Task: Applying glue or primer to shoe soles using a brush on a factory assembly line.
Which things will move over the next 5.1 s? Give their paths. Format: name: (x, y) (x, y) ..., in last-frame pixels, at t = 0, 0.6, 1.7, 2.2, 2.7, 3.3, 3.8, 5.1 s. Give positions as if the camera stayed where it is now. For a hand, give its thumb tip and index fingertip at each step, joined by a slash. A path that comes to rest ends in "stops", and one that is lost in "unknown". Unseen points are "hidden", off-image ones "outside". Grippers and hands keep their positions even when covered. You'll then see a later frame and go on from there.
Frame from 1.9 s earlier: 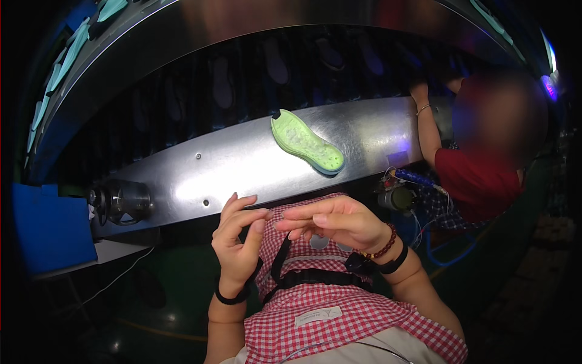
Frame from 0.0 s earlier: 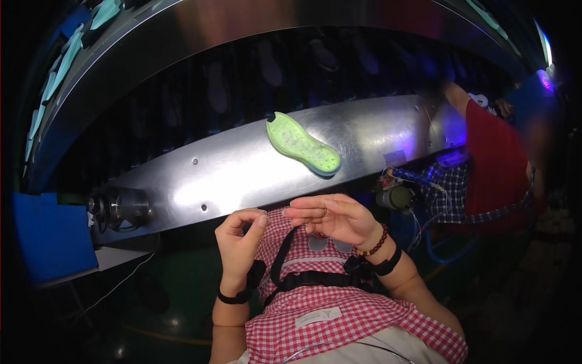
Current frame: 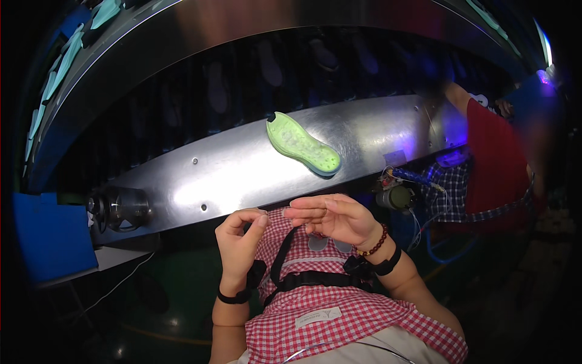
left hand: (262, 216)/(263, 213) (267, 223)/(272, 218) (260, 222)/(258, 219) (263, 226)/(250, 209) (257, 223)/(255, 222) (246, 219)/(245, 215) (260, 211)/(264, 207) (274, 210)/(275, 201)
right hand: (328, 200)/(293, 203) (331, 207)/(292, 214) (288, 232)/(269, 224) (286, 242)/(267, 237) (287, 246)/(267, 230) (316, 230)/(291, 214) (321, 202)/(292, 195) (335, 160)/(277, 196)

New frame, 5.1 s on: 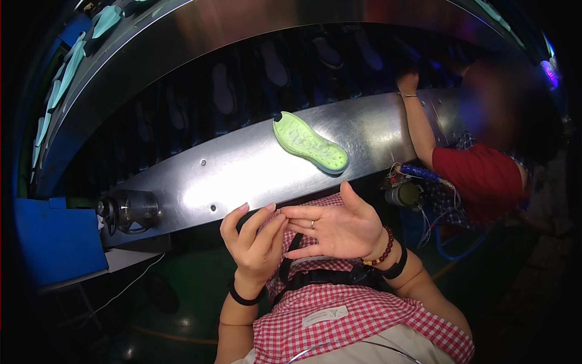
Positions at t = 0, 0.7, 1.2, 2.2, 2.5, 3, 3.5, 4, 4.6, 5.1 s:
left hand: (279, 224)/(280, 218) (282, 226)/(283, 221) (272, 219)/(271, 214) (282, 228)/(281, 218) (281, 229)/(280, 221) (271, 223)/(271, 221) (275, 224)/(276, 220) (281, 226)/(280, 222) (267, 224)/(265, 222) (272, 225)/(271, 221)
right hand: (343, 180)/(282, 214) (330, 194)/(274, 219) (333, 182)/(280, 215) (326, 188)/(273, 217) (321, 189)/(271, 219) (323, 188)/(273, 220) (324, 189)/(272, 219) (315, 201)/(267, 220) (322, 196)/(273, 220) (322, 207)/(274, 218)

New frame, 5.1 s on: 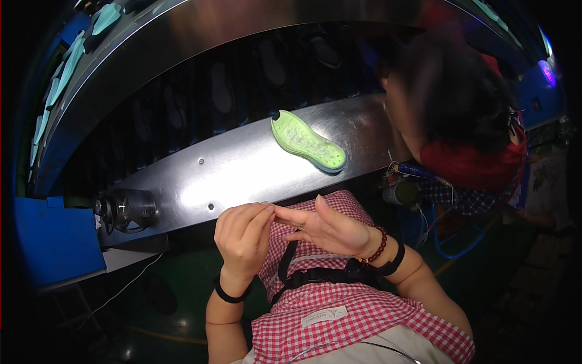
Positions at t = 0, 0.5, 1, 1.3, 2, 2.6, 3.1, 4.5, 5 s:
left hand: (268, 215)/(267, 210) (274, 217)/(274, 213) (271, 223)/(271, 219) (260, 221)/(255, 221) (274, 221)/(275, 216) (278, 219)/(279, 214) (277, 218)/(278, 213) (198, 211)/(251, 179) (199, 263)/(247, 188)
right hand: (318, 192)/(271, 209) (299, 211)/(276, 209) (301, 207)/(275, 213) (315, 200)/(274, 216) (314, 200)/(278, 213) (297, 207)/(274, 224) (292, 203)/(267, 221) (301, 214)/(292, 211) (291, 231)/(285, 224)

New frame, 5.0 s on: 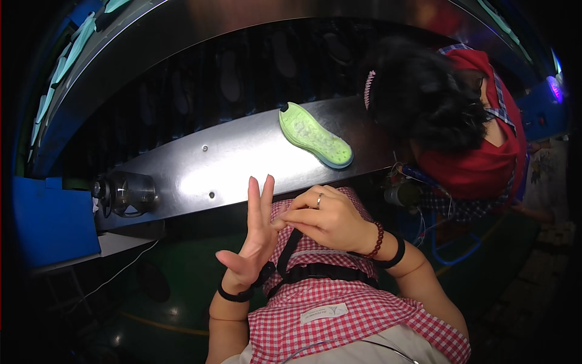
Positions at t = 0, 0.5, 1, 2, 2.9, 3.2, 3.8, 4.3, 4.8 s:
left hand: (202, 254)/(254, 178) (249, 290)/(263, 185) (214, 271)/(257, 179) (227, 269)/(263, 175) (191, 215)/(254, 169) (204, 244)/(261, 175) (219, 253)/(262, 175) (197, 230)/(260, 174) (189, 228)/(251, 170)

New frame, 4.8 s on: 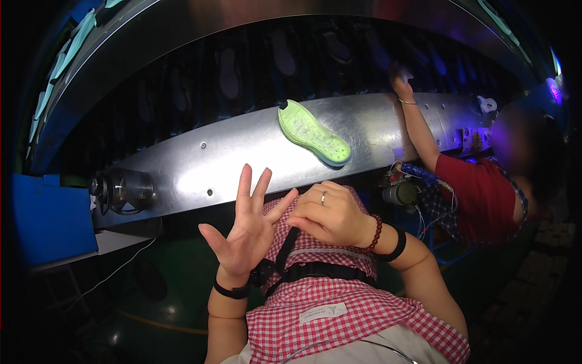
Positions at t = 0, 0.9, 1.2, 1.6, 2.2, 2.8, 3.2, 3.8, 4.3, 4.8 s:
left hand: (187, 227)/(250, 167) (206, 225)/(260, 171) (192, 202)/(256, 168) (193, 205)/(252, 166) unknown
right hand: (294, 222)/(297, 213) (289, 221)/(291, 216) (288, 222)/(286, 217) (284, 224)/(284, 213) (285, 224)/(283, 218) (284, 215)/(284, 208) (284, 211)/(286, 205) (290, 204)/(290, 199) (302, 201)/(301, 197) (293, 202)/(288, 192)

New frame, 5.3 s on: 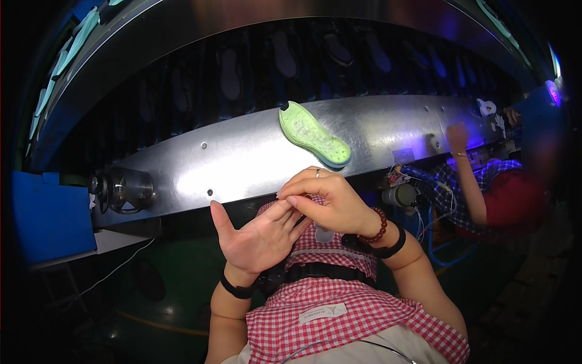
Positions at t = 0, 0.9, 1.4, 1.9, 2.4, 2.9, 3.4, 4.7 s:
right hand: (293, 204)/(285, 197) (296, 207)/(288, 201) (300, 212)/(295, 201) (296, 212)/(291, 202) (296, 206)/(293, 202) (298, 213)/(295, 203) (295, 207)/(293, 200) (286, 215)/(281, 206)

